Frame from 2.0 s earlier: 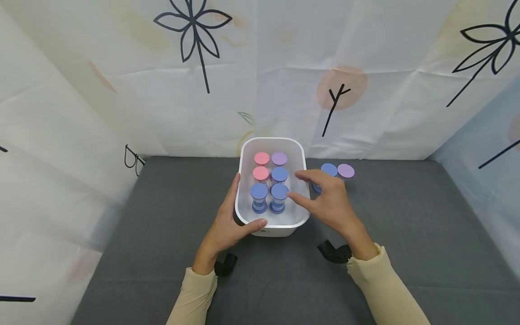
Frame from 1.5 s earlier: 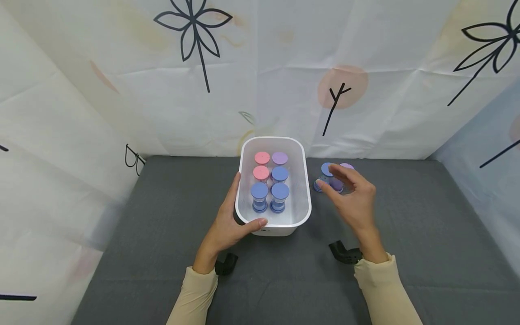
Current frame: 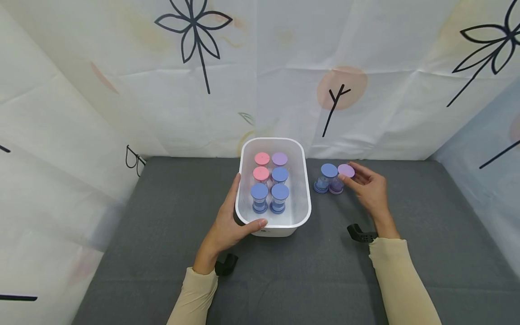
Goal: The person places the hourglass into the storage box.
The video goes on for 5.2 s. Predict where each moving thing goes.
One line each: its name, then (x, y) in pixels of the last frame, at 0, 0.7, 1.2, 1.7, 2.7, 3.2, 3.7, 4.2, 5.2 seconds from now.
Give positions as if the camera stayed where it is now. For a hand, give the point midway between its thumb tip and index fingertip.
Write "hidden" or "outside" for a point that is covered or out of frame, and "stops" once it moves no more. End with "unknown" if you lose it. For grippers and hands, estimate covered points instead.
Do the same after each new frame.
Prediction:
purple hourglass: (340, 179) (341, 179) (347, 180) (357, 177) (327, 182) (290, 194) (272, 206) (264, 209) (260, 212)
right hand: (345, 170) (345, 172) (352, 172) (363, 169) (335, 176) (290, 190) (266, 203) (259, 210) (255, 214)

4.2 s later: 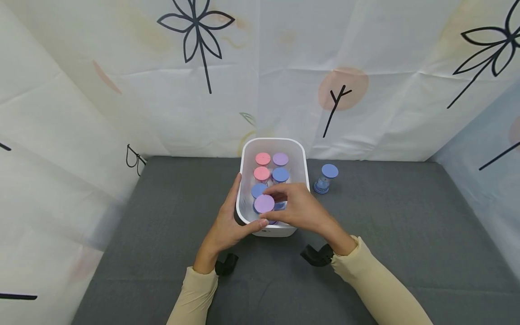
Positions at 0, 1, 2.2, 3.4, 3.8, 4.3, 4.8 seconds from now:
right hand: (260, 210) (256, 214) (257, 214) (285, 190) (313, 172) (338, 163) (335, 166)

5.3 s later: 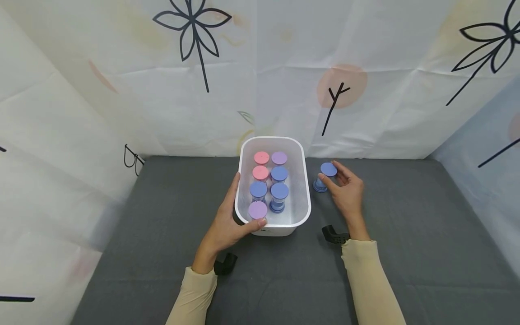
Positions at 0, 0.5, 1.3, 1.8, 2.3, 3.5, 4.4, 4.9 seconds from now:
blue hourglass: (324, 177) (325, 177) (327, 178) (335, 173) (339, 171) (288, 200) (279, 209) (280, 211)
right hand: (328, 168) (328, 169) (330, 169) (340, 164) (345, 165) (283, 197) (274, 210) (275, 216)

